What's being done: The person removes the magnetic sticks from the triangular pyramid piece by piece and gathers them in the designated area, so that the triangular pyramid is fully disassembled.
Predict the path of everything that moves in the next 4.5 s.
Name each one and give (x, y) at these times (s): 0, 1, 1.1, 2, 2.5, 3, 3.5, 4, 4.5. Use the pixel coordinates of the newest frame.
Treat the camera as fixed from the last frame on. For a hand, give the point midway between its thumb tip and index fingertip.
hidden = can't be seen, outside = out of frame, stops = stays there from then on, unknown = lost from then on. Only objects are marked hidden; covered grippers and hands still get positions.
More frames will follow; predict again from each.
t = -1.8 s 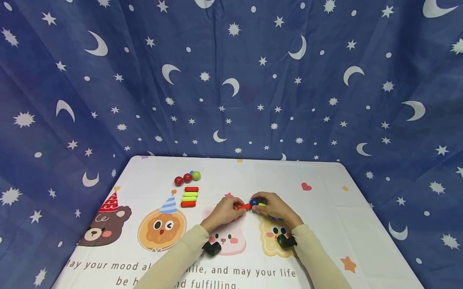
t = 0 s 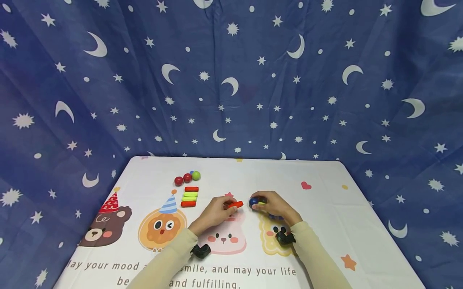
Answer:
red magnetic stick: (235, 206) (214, 202) (211, 202) (194, 203) (188, 204) stops
left hand: (237, 206) (215, 203) (213, 204) (196, 204) (189, 205) (186, 206) (187, 208) (187, 207) (197, 200)

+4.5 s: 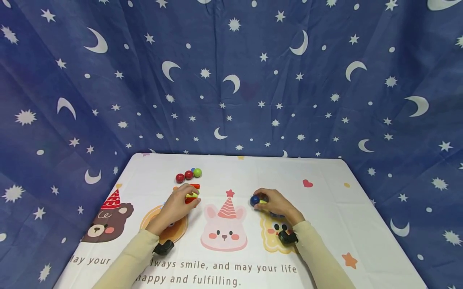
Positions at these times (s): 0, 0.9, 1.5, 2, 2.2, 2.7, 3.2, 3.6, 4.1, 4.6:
blue magnetic ball: (255, 201) (255, 200) (253, 199) (249, 200) (247, 200) (247, 201) (246, 200) (246, 201) (244, 198) (229, 187)
left hand: (199, 197) (230, 197) (245, 197) (249, 200) (249, 200) (248, 202) (248, 201) (248, 201) (246, 199) (231, 187)

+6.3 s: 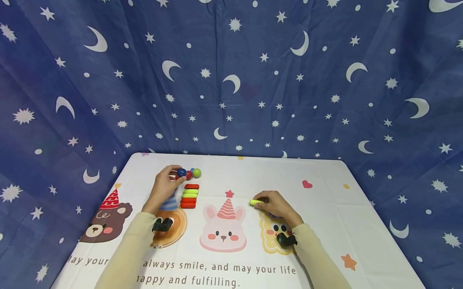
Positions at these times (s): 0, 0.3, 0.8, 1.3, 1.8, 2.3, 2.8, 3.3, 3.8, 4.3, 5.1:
blue magnetic ball: (182, 173) (175, 174) (169, 178) (170, 182) stops
left hand: (183, 172) (176, 173) (169, 178) (170, 181) (170, 180) (189, 176) (211, 186) (225, 192) (237, 195) (243, 203) (244, 206)

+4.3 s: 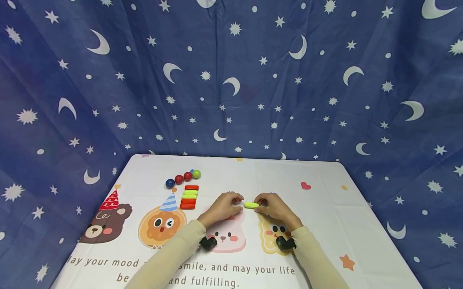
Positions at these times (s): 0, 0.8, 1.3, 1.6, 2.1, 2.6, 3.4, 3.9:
neon yellow magnetic stick: (251, 206) (248, 206) (243, 204) (236, 202) (222, 198) (207, 197) (190, 204) (187, 209)
left hand: (243, 204) (244, 207) (239, 205) (232, 202) (218, 199) (204, 197) (186, 204) (183, 209)
right hand: (254, 207) (251, 206) (254, 200) (255, 197) (255, 192) (257, 193) (261, 194) (261, 194)

